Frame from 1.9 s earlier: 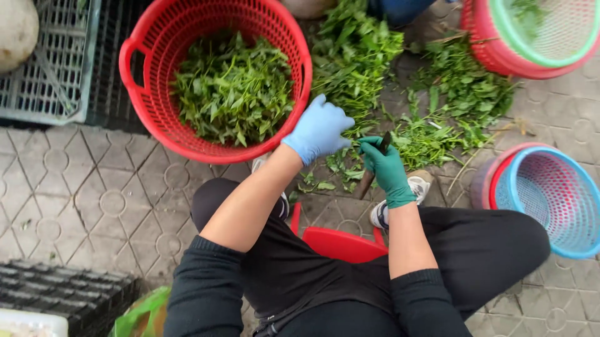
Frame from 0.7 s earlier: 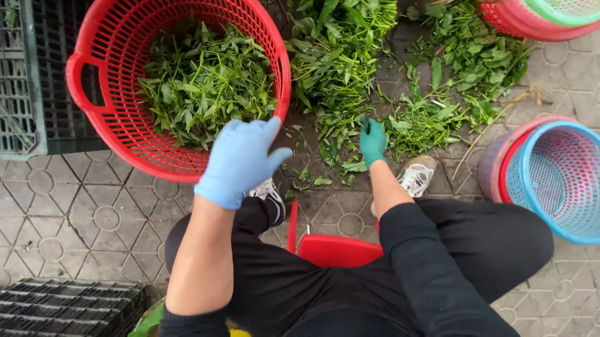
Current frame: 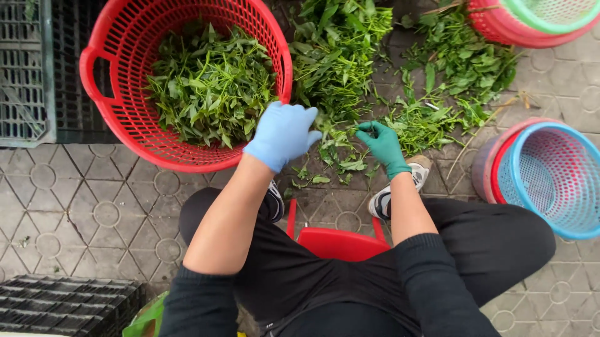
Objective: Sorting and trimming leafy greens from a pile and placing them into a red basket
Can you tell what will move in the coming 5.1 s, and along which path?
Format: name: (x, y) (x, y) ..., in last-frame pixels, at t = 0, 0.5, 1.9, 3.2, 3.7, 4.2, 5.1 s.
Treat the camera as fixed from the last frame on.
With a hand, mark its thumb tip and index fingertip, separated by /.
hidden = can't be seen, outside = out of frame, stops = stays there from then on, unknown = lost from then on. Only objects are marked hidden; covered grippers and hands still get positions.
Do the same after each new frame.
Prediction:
knife with wooden handle: (373, 134) (379, 176) (356, 162) (381, 163) (361, 134) (354, 140) (368, 171)
leafy green sprig: (336, 134) (349, 145) (339, 146) (319, 138) hidden hidden hidden
leafy green sprig: hidden hidden hidden hidden hidden (329, 133) (360, 126)
left hand: (321, 135)/(313, 116) (345, 138)/(342, 132) (336, 143)/(338, 133) (312, 141)/(311, 137) (226, 92)/(206, 74) (285, 125)/(277, 101) (352, 127)/(345, 125)
right hand: (356, 134)/(358, 128) (392, 133)/(373, 133) (359, 133)/(355, 132) (393, 123)/(390, 128) (356, 136)/(360, 127) (342, 139)/(346, 137) (376, 137)/(370, 123)

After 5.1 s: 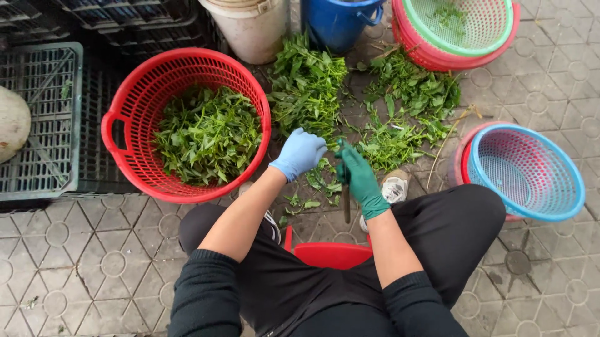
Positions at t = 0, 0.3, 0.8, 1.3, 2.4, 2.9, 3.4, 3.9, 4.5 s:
knife with wooden handle: (345, 183) (333, 186) (336, 187) (336, 181) (356, 154) (347, 172) (335, 183) (344, 182) (346, 165)
leafy green sprig: (332, 147) (324, 161) (206, 127) hidden hidden hidden hidden hidden hidden
left hand: (327, 150)/(321, 150) (325, 160)/(322, 160) (219, 131)/(197, 125) (277, 164)/(272, 142) (294, 141)/(290, 131) (315, 150)/(314, 147) (312, 170)/(309, 172) (268, 158)/(254, 147) (287, 165)/(280, 147)
right hand: (344, 151)/(339, 142) (332, 150)/(331, 147) (348, 159)/(342, 153) (338, 156)/(336, 163) (338, 143)/(341, 145) (354, 142)/(334, 146) (335, 151)/(332, 150) (344, 160)/(344, 157) (338, 148)/(340, 150)

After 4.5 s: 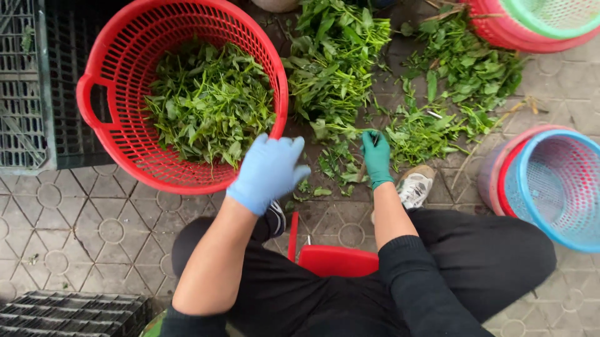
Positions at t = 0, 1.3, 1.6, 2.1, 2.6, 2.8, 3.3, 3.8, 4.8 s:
knife with wooden handle: (369, 154) (363, 170) (366, 177) (368, 142) (374, 152) (381, 177) (357, 194) (356, 177) (365, 145)
leafy green sprig: (337, 130) (331, 154) (203, 98) (188, 104) (188, 104) (188, 104) (188, 104) (188, 104) hidden
leafy green sprig: hidden hidden hidden (340, 131) (334, 142) (351, 154) (346, 158) (334, 148) hidden
left hand: (308, 170)/(301, 144) (318, 159)/(315, 162) (248, 139)/(223, 120) (290, 188)/(284, 154) (318, 159)/(313, 143) (347, 161)/(346, 148) (351, 161)/(351, 156) (342, 130)/(342, 126) (295, 174)/(292, 144)
right hand: (364, 134)/(365, 136) (387, 134)/(373, 139) (378, 151)/(375, 151) (357, 136)/(360, 133) (359, 147)/(359, 147) (361, 160)/(364, 156) (360, 153)/(354, 147) (344, 158)/(343, 155) (363, 147)/(365, 148)

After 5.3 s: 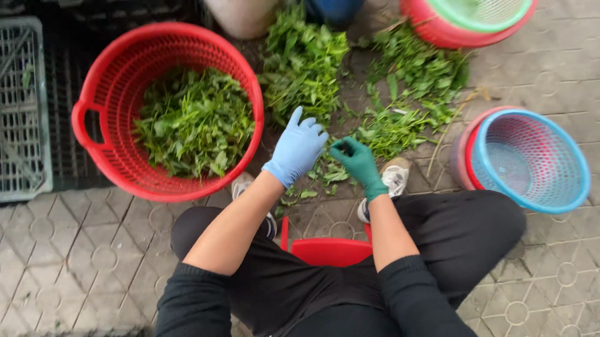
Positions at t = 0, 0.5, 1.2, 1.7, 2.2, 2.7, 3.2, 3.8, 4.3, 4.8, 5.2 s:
knife with wooden handle: (347, 150) (333, 174) (349, 153) (353, 147) (346, 171) (330, 171) (325, 113) (355, 127) (373, 152) (342, 167) (345, 163)
leafy green sprig: hidden hidden (326, 141) (322, 129) (317, 131) (271, 131) hidden hidden hidden hidden hidden
long-stemmed green sprig: hidden hidden hidden hidden hidden hidden (314, 103) (309, 121) (328, 124) (316, 114) (291, 144)
left hand: (318, 149)/(321, 140) (320, 141)/(312, 143) (244, 144)/(233, 128) (291, 147)/(288, 132) (309, 137)/(304, 137) (263, 139)/(260, 136) (261, 150)/(247, 125) (293, 125)/(292, 111) (313, 132)/(311, 116) (304, 120)/(298, 117) (287, 142)/(285, 148)
right hand: (331, 151)/(333, 146) (331, 139)/(328, 132) (342, 155)/(345, 156) (340, 149)/(343, 148) (353, 139)/(334, 142) (344, 135)/(332, 140) (324, 111)/(323, 104) (340, 124)/(340, 121) (360, 131)/(358, 129) (343, 136)/(335, 126) (367, 130)/(355, 136)

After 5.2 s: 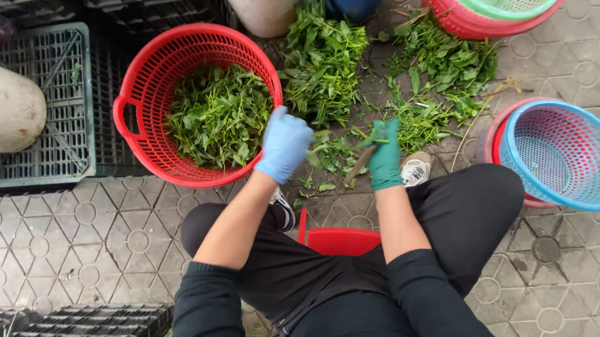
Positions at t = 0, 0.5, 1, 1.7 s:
knife with wooden handle: (365, 157) (354, 155) (356, 120) (380, 144)
small bunch of leafy stems: hidden (334, 116) (326, 113) (340, 130)
left hand: (305, 135)/(303, 140) (263, 137)/(249, 117) (280, 139)/(270, 117) (326, 139)/(326, 125)
right hand: (388, 124)/(376, 131) (355, 125)/(357, 123) (345, 117)/(348, 119) (366, 128)/(365, 127)

